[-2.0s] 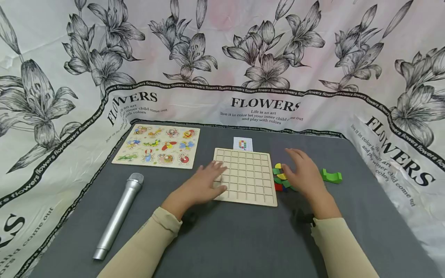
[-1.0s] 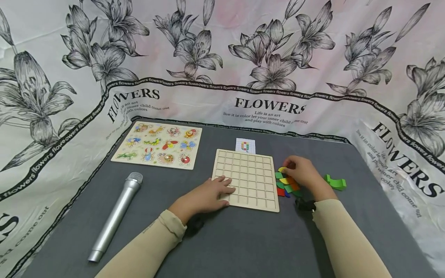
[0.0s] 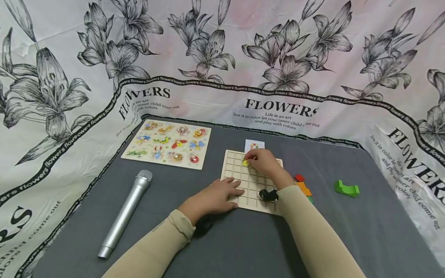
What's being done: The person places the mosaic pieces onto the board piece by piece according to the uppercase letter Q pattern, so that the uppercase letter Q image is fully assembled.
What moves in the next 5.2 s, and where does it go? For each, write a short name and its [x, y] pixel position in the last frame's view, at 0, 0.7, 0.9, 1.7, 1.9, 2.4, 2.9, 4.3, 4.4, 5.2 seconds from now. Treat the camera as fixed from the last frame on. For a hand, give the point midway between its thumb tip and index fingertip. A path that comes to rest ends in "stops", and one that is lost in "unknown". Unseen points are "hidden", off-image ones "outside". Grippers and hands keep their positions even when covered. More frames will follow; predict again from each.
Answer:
red square tile: [299, 178] [299, 178] [299, 178] [300, 178] [298, 177] [263, 162] [253, 164] stops
yellow quarter-circle tile: [294, 185] [294, 185] [294, 185] [294, 185] [294, 185] hidden hidden [292, 184] [293, 184] [263, 163]
right hand: [249, 161] [251, 160] [275, 152] [300, 177] [300, 176] [268, 159] [257, 160] [296, 184] [296, 184] [267, 164]

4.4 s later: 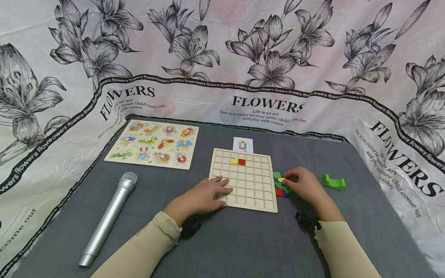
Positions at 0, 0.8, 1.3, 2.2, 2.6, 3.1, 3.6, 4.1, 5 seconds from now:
yellow quarter-circle tile: [281, 180] [251, 160] stops
light green square tile: [277, 175] [277, 175] [277, 175] [277, 175] [277, 175] [277, 175] [278, 168] [250, 169] [250, 169]
right hand: [284, 180] [255, 161] [253, 161] [260, 156] [291, 171] [279, 174] [281, 167] [255, 166] [291, 186]

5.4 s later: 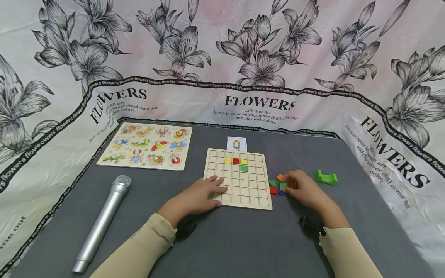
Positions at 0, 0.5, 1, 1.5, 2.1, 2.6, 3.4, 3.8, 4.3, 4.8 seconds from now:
light green square tile: [283, 186] [253, 171] [244, 175] stops
orange square tile: [281, 178] [281, 178] [281, 178] [281, 177] [281, 177] [258, 163] [227, 166] stops
right hand: [284, 187] [259, 170] [248, 173] [255, 167] [282, 178] [262, 161] [232, 164] [251, 159] [289, 182] [285, 176]

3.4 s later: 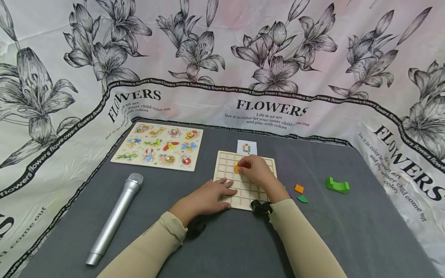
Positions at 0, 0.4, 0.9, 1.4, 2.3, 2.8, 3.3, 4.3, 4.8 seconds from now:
orange square tile: [299, 188] [298, 188] [298, 188] [294, 185] [237, 177] stops
dark green quarter-circle tile: [302, 199] [302, 199] [302, 199] [302, 199] [302, 199] [302, 199] [302, 199] [302, 199] [241, 182]
right hand: [241, 168] [261, 163] [299, 188] [296, 182] [242, 175] [259, 165] [302, 195] [303, 198] [245, 180]

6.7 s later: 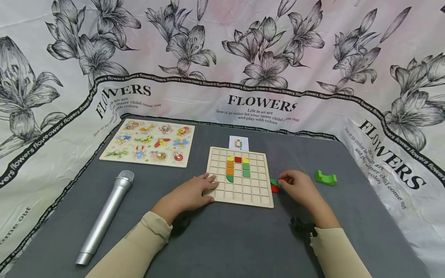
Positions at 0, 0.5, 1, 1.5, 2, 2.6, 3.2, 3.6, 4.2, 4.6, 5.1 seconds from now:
red square tile: [275, 189] [276, 188] [251, 176] [238, 179] stops
dark green quarter-circle tile: [274, 182] [274, 182] [274, 182] [274, 182] [274, 182] [274, 181] [249, 177] [246, 181] stops
right hand: [280, 180] [279, 190] [256, 176] [242, 178] [277, 174] [276, 181] [254, 175] [249, 178] [250, 178] [279, 173] [285, 193]

